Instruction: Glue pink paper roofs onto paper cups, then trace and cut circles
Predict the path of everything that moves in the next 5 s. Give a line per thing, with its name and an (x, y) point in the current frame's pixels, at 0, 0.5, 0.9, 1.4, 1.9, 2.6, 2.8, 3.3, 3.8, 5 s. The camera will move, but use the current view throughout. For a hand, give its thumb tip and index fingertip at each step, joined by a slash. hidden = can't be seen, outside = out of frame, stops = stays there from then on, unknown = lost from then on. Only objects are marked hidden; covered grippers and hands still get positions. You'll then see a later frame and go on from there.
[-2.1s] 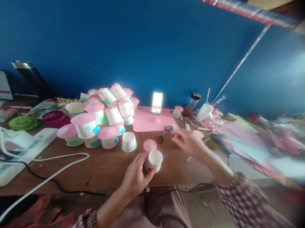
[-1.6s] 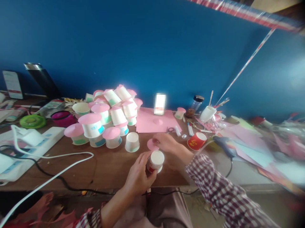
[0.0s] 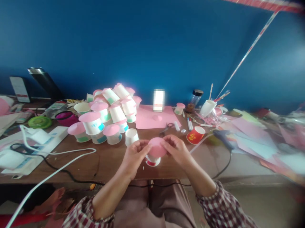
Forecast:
white paper cup with red print: (153, 160) (153, 160) (153, 160) (153, 160) (153, 160) (153, 161) (152, 160) (152, 159) (152, 160) (141, 161)
pink paper cone roof: (157, 147) (155, 151) (155, 152) (155, 151) (155, 151) (154, 151) (154, 150) (154, 149) (154, 149) (141, 150)
left hand: (152, 144)/(150, 143) (154, 145)/(150, 143) (153, 145)/(150, 144) (154, 146)/(151, 144) (152, 145)/(152, 145) (149, 145)/(151, 146) (143, 145)/(146, 145) (152, 163)/(144, 142) (152, 160)/(144, 142) (141, 161)/(128, 144)
right hand: (161, 141)/(162, 143) (160, 144)/(161, 144) (159, 145)/(161, 145) (158, 152)/(160, 146) (157, 152)/(159, 146) (156, 154)/(161, 144) (156, 154)/(160, 144) (155, 154)/(160, 143) (155, 154)/(160, 144) (170, 156)/(170, 164)

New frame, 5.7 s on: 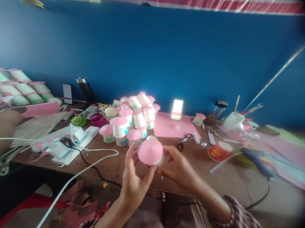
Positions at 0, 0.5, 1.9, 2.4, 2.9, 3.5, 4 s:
white paper cup with red print: (152, 163) (151, 131) (130, 108) (130, 107) (131, 106) (131, 114) (137, 149)
pink paper cone roof: (150, 151) (152, 119) hidden (135, 100) (134, 100) (133, 104) (141, 138)
left hand: (153, 165)/(134, 144) (142, 155)/(129, 138) (142, 169)/(140, 157) (142, 169)/(141, 158) (142, 169)/(141, 157) (135, 167)/(135, 156) (127, 170)/(130, 161)
right hand: (158, 170)/(159, 150) (151, 133)/(154, 126) (128, 111)/(135, 112) (131, 106)/(139, 104) (126, 105)/(142, 96) (131, 118)/(142, 96) (141, 152)/(144, 133)

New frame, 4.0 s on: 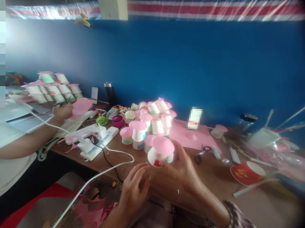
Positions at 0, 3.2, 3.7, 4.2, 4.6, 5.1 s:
white paper cup with red print: (159, 156) (175, 123) stops
pink paper cone roof: (163, 146) (177, 118) stops
right hand: (163, 161)/(167, 142) (189, 121)/(203, 117) (192, 121)/(207, 116) (192, 121)/(209, 118) (197, 132)/(200, 130) (283, 225)/(235, 200)

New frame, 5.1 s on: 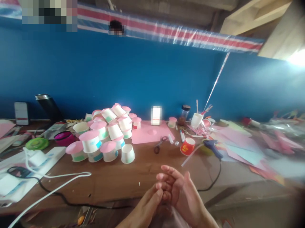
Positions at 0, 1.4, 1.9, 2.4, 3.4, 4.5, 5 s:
white paper cup with green print: (128, 153) (128, 153) (128, 153) (128, 153) (127, 154) (156, 157) (151, 158)
left hand: (162, 186)/(171, 187) (123, 227)/outside unknown
right hand: (185, 170)/(165, 168) (204, 217)/(186, 194) (186, 184)/(183, 172) (164, 172)/(161, 163) (127, 157)/(131, 139) (165, 158)/(168, 145) (212, 149)/(218, 147)

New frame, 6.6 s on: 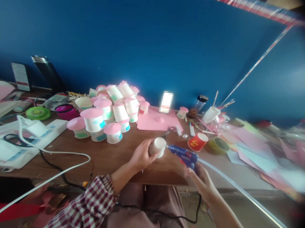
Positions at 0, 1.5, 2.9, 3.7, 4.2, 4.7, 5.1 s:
blue hot glue gun: (185, 156) (184, 160) (186, 159) (204, 161) (231, 148) stops
left hand: (157, 153)/(156, 141) (157, 153)/(156, 141) (157, 153)/(156, 141) (157, 151)/(156, 140) (157, 150)/(154, 139) (156, 150)/(152, 136) (154, 151)/(150, 136)
right hand: (187, 168)/(185, 170) (188, 172)/(184, 174) (189, 172)/(185, 173) (205, 169)/(204, 161) (234, 153)/(238, 148) (233, 147)/(237, 143) (163, 119)/(163, 119)

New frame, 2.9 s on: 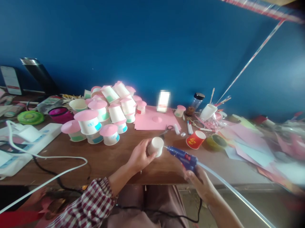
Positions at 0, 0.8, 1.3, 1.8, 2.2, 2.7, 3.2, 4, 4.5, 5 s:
white paper cup with green print: (156, 147) (156, 146) (156, 145) (155, 145) (153, 144) (151, 143) (153, 149) stops
pink paper cone roof: (157, 119) (157, 119) (157, 119) (157, 119) (157, 119) (157, 115) (150, 122) (154, 140) stops
blue hot glue gun: (184, 158) (202, 158) (228, 144) stops
left hand: (155, 152)/(154, 140) (155, 151)/(153, 140) (155, 150)/(152, 139) (154, 150)/(150, 136) (152, 150)/(148, 136) (149, 143)/(148, 134) (150, 123)/(150, 124) (156, 135)/(150, 132) (156, 135)/(149, 134) (153, 134)/(151, 136)
right hand: (187, 170)/(183, 171) (203, 167)/(202, 159) (232, 150)/(235, 144) (230, 143)/(235, 139) (160, 119)/(161, 118) (158, 113)/(159, 114) (151, 126)/(151, 120) (158, 134)/(158, 133) (158, 136)/(158, 137) (158, 136)/(157, 137)

